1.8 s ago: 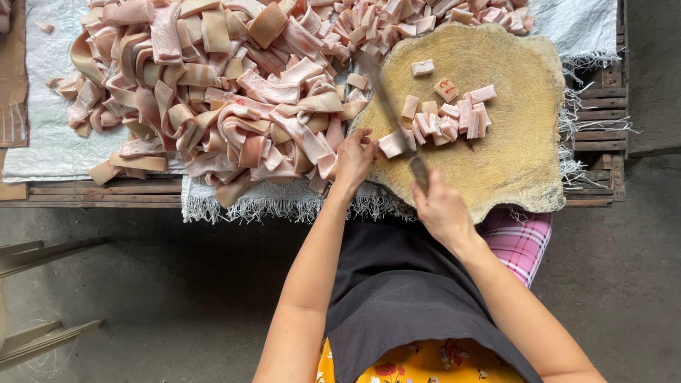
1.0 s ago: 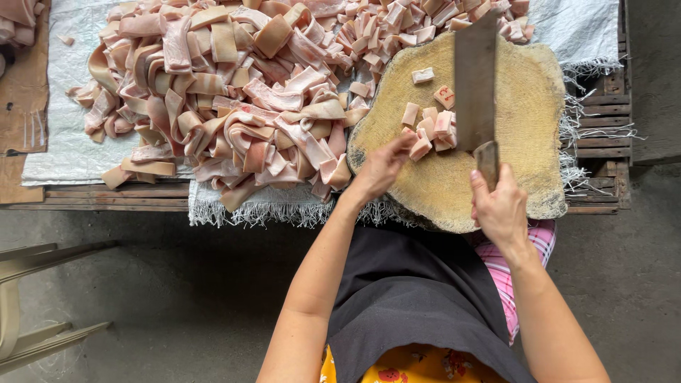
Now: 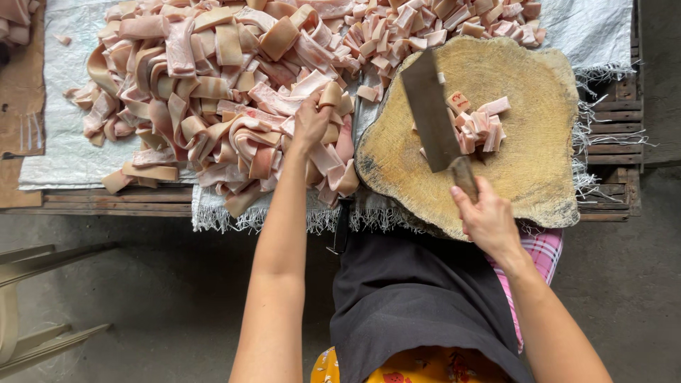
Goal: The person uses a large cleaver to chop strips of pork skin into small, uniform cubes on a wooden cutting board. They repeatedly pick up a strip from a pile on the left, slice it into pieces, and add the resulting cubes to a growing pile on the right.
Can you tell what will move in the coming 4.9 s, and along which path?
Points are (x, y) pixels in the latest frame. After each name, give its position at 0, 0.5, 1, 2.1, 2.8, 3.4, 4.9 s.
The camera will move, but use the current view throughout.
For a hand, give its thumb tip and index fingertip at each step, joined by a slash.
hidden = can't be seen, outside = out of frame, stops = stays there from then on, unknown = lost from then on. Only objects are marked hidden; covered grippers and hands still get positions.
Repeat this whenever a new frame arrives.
large cleaver: (433, 117) (453, 137) (444, 129) (410, 136) (416, 128) (410, 126) (542, 118)
pork skin strip: (331, 98) (407, 178) (390, 163) (378, 170) (380, 168) (383, 167) (399, 163)
left hand: (330, 104)/(329, 91) (399, 149)/(390, 165) (364, 162)/(359, 152) (356, 164)/(355, 161) (366, 163)/(366, 159) (372, 160)/(372, 158) (419, 170)/(391, 145)
right hand: (455, 191)/(461, 191) (469, 198)/(483, 199) (456, 195)/(468, 186) (428, 194)/(439, 187) (436, 195)/(443, 191) (434, 197)/(443, 188) (516, 191)/(522, 195)

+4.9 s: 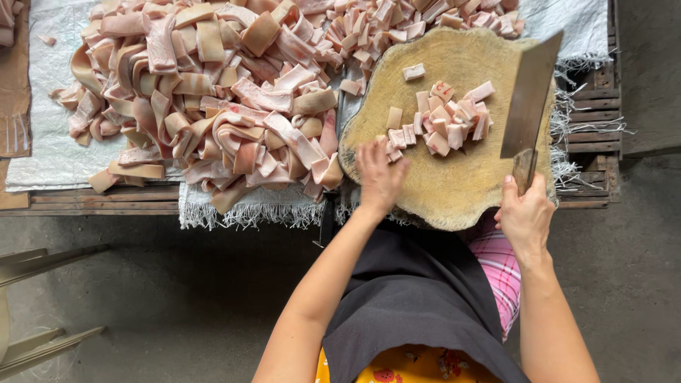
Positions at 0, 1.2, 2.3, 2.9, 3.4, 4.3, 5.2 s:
large cleaver: (530, 104) (407, 133) (412, 96) (423, 81) (408, 113) (430, 76) (387, 128)
pale pork skin strip: (315, 102) (316, 100) (379, 160) (376, 159) (372, 161) (378, 156) (382, 156)
left hand: (411, 160)/(383, 135) (301, 109)/(299, 92) (356, 168)/(351, 164) (350, 167)/(346, 166) (351, 168)/(347, 164) (366, 159)/(361, 157) (375, 155)/(369, 153)
right hand: (506, 176)/(512, 181) (436, 192)/(447, 184) (424, 182)/(436, 181) (442, 166)/(454, 161) (432, 174)/(444, 171) (440, 170)/(450, 167) (412, 186)/(427, 182)

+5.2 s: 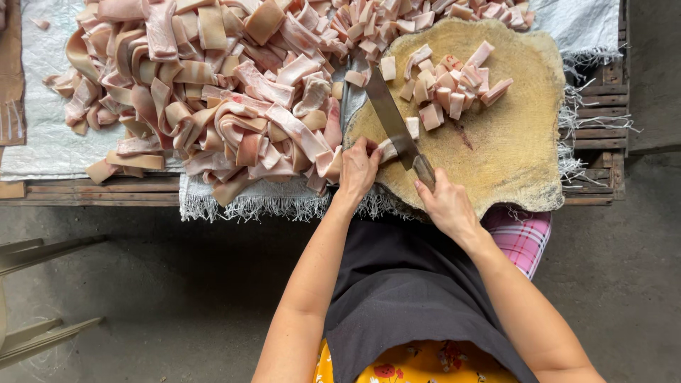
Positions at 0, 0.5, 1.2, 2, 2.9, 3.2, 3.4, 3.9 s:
large cleaver: (393, 121) (389, 124) (372, 138) (441, 122) (440, 122) (440, 122) (437, 124) (394, 115)
pink pork skin strip: (333, 166) (333, 166) (336, 161) (391, 145) (398, 142) (397, 143) (386, 146) (373, 154)
left hand: (379, 148)/(373, 146) (381, 146)/(379, 144) (339, 176)/(327, 160) (344, 139)/(342, 136) (381, 165)/(366, 151) (382, 165)/(370, 153) (357, 157)/(354, 151) (347, 159)/(344, 154)
right hand: (416, 180)/(431, 176) (410, 183)/(428, 175) (401, 191)/(416, 181) (455, 183)/(473, 178) (454, 185)/(470, 185) (453, 184)/(470, 181) (451, 184)/(465, 179) (416, 176)/(433, 164)

